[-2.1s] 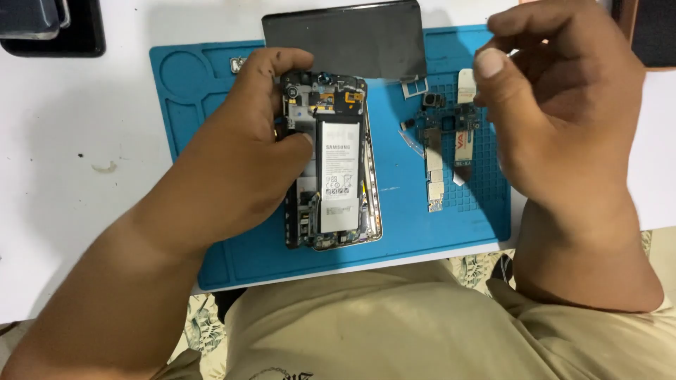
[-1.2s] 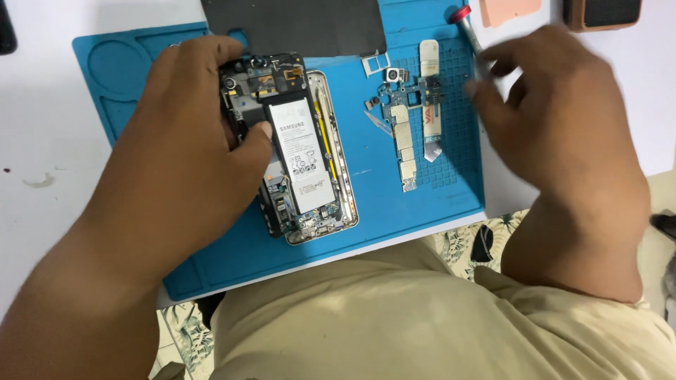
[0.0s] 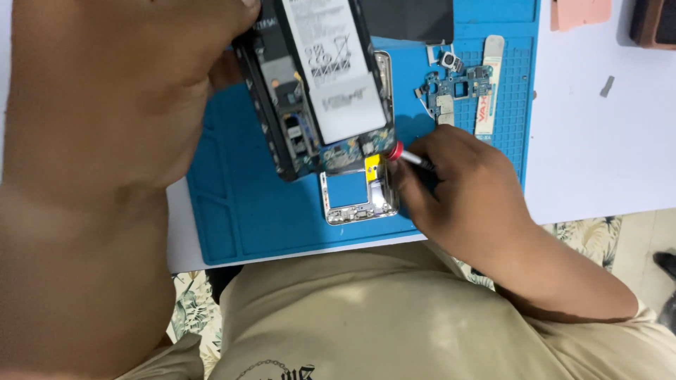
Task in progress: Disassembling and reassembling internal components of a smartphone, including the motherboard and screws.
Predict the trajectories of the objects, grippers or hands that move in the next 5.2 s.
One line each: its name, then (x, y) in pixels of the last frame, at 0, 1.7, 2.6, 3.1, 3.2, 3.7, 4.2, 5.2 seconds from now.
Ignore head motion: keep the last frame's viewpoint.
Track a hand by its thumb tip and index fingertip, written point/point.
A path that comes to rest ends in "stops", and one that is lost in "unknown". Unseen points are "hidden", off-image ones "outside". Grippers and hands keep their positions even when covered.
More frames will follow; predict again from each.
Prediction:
phone chassis with Samsung battery: (306, 47) (344, 132) (315, 163) (315, 165) (320, 168) (323, 167) (332, 165) (331, 159)
silver phone midframe: (357, 142) (364, 21) stops
silver screwdriver with red cap: (425, 166) (534, 24) (531, 133) (548, 127) (555, 126) (511, 141) (522, 131) (528, 135)
left hand: (245, 40)/(243, 11) (331, 107)/(336, 34) (293, 196)/(256, 109) (317, 209)/(338, 164) (331, 196)/(345, 144) (328, 213)/(333, 154) (354, 199)/(334, 142) (419, 179)/(423, 163)
right hand: (401, 167)/(415, 167) outside/(504, 13) (499, 137)/(520, 103) (515, 132)/(542, 86) (500, 133)/(553, 75) (459, 148)/(601, 104) (470, 136)/(630, 87) (503, 125)/(632, 59)

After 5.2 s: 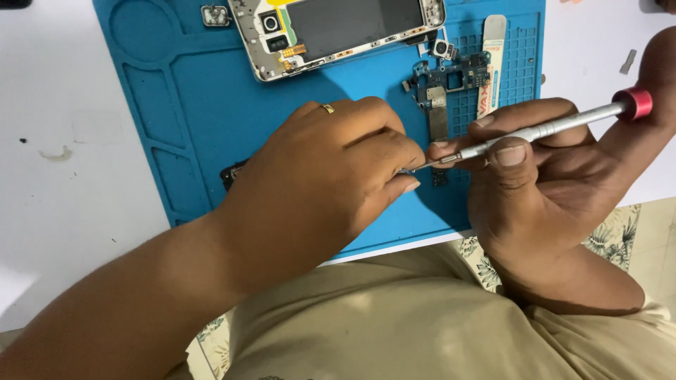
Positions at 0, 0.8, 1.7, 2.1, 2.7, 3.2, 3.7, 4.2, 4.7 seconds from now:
silver screwdriver with red cap: (533, 133) (549, 147) (552, 174) (554, 174) (553, 179) (553, 177) (561, 151) (495, 130) (488, 134)
left hand: (411, 189)/(414, 171) (408, 174)/(414, 177) (407, 176)/(406, 175) (408, 175)/(408, 173) (410, 173)/(411, 176) (413, 175)/(412, 173) (367, 156)/(372, 144) (338, 138)/(351, 148) (340, 138)/(353, 143)
right hand: (503, 124)/(658, 35) (503, 158)/(624, 121) (510, 175)/(652, 163) (508, 176)/(631, 165) (502, 170)/(571, 152) (509, 177)/(629, 169) (515, 153)/(666, 143) (457, 137)/(568, 80) (451, 138)/(568, 80)

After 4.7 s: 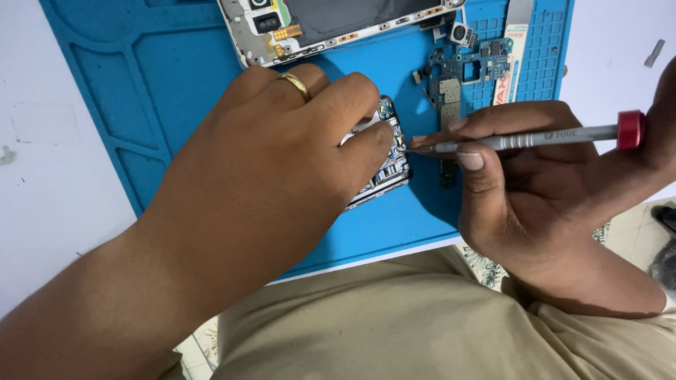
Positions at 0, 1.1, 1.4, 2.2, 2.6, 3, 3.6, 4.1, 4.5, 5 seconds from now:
silver screwdriver with red cap: (524, 140) (546, 148) (532, 153) (529, 134) (524, 135) (521, 138) (522, 142) (509, 176) (516, 170) (483, 192)
left hand: (347, 137)/(361, 143) (343, 136)/(350, 148) (344, 137)/(356, 145) (350, 138)/(359, 141) (348, 132)/(354, 144) (348, 133)/(354, 146) (346, 134)/(355, 143) (343, 133)/(349, 150) (349, 131)/(355, 146) (340, 130)/(350, 151)
right hand: (473, 138)/(649, 84) (493, 146)/(634, 116) (475, 148)/(651, 104) (483, 133)/(596, 109) (482, 137)/(589, 105) (481, 137)/(595, 109) (481, 136)/(642, 90) (464, 165)/(644, 155) (472, 154)/(660, 154) (454, 202)/(614, 197)

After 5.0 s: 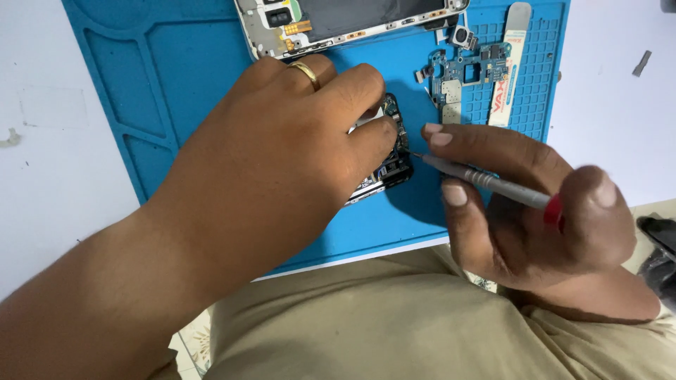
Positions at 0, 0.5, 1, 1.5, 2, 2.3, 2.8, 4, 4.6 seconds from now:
silver screwdriver with red cap: (486, 182) (472, 172) (477, 172) (501, 156) (492, 167) (480, 175) (480, 170) (475, 174) (473, 172)
left hand: (346, 124)/(355, 145) (348, 125)/(353, 145) (351, 129)/(364, 141) (352, 126)/(360, 141) (352, 125)/(356, 145) (348, 126)/(356, 144) (352, 129)/(363, 141) (307, 124)/(342, 149) (309, 124)/(337, 148)
right hand: (454, 196)/(612, 173) (434, 186)/(509, 161) (451, 186)/(528, 149) (454, 157)/(626, 111) (445, 169)/(617, 147) (434, 181)/(462, 140) (455, 174)/(587, 147) (444, 193)/(513, 170) (440, 197)/(514, 166)

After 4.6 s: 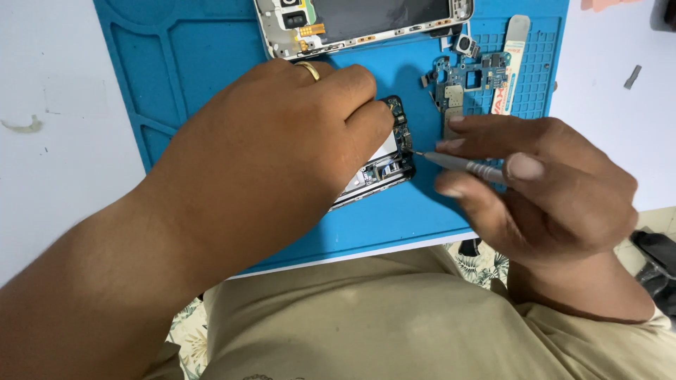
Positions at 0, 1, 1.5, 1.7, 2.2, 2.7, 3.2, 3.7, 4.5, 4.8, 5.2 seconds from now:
silver screwdriver with red cap: (477, 168) (478, 162) (612, 121) (667, 94) (581, 76) (561, 87) hidden hidden hidden hidden (558, 101)
blue L-shaped phone motherboard: (455, 97) (455, 97) (455, 97) (455, 97) (455, 97) (455, 97) (459, 96) (525, 90) (506, 24) (510, 60) (389, 82)
left hand: (322, 121)/(348, 145) (334, 127)/(345, 147) (370, 163)/(362, 153) (371, 154)/(350, 160) (366, 159)/(399, 138) (376, 170)/(403, 137) (403, 166)/(413, 129) (449, 165)/(442, 113) unknown
right hand: (445, 193)/(516, 160) (441, 180)/(541, 144) (597, 117)/(574, 110) (670, 84)/(624, 93) (570, 100)/outside (568, 95)/(605, 23) (506, 95)/(512, 40) (602, 90)/(641, 14) (551, 38)/(531, 47) (560, 55)/(549, 20) outside

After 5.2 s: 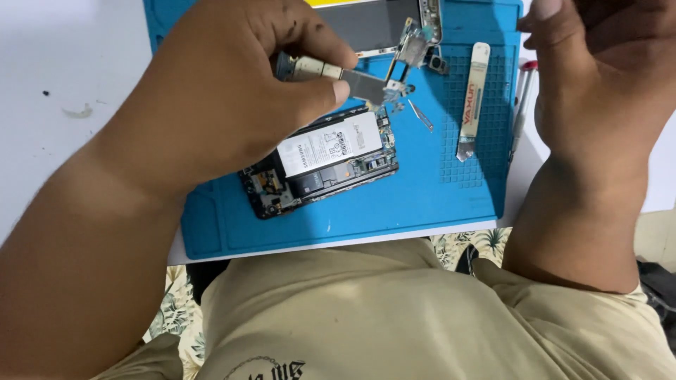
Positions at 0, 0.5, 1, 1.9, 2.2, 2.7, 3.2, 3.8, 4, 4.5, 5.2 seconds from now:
phone chassis with Samsung battery: (317, 160) (317, 160) (317, 160) (295, 171) (294, 170) (290, 169) stops
blue L-shaped phone motherboard: (370, 84) (356, 117) (354, 123) (345, 122) stops
small thin metal strip: (420, 116) (419, 114) (423, 121) (332, 201) (275, 209) (271, 208) (277, 207) (276, 209) (277, 210) (275, 212) (270, 211)
left hand: (337, 84)/(347, 63) (332, 128)/(331, 109) (336, 137)/(331, 121) (203, 207)/(218, 219) (220, 211)/(223, 220) (216, 205)/(218, 217) (215, 206)/(220, 214) (215, 205)/(222, 212) (206, 203)/(218, 216) stops
right hand: outside (438, 124)/(431, 115) (435, 132)/(444, 125) (359, 199)/(347, 188) (304, 210)/(284, 204) (305, 203)/(281, 205) (316, 207)/(286, 201) (298, 215)/(287, 203) (301, 217)/(288, 204) (301, 230)/(287, 213) (301, 222)/(282, 208)

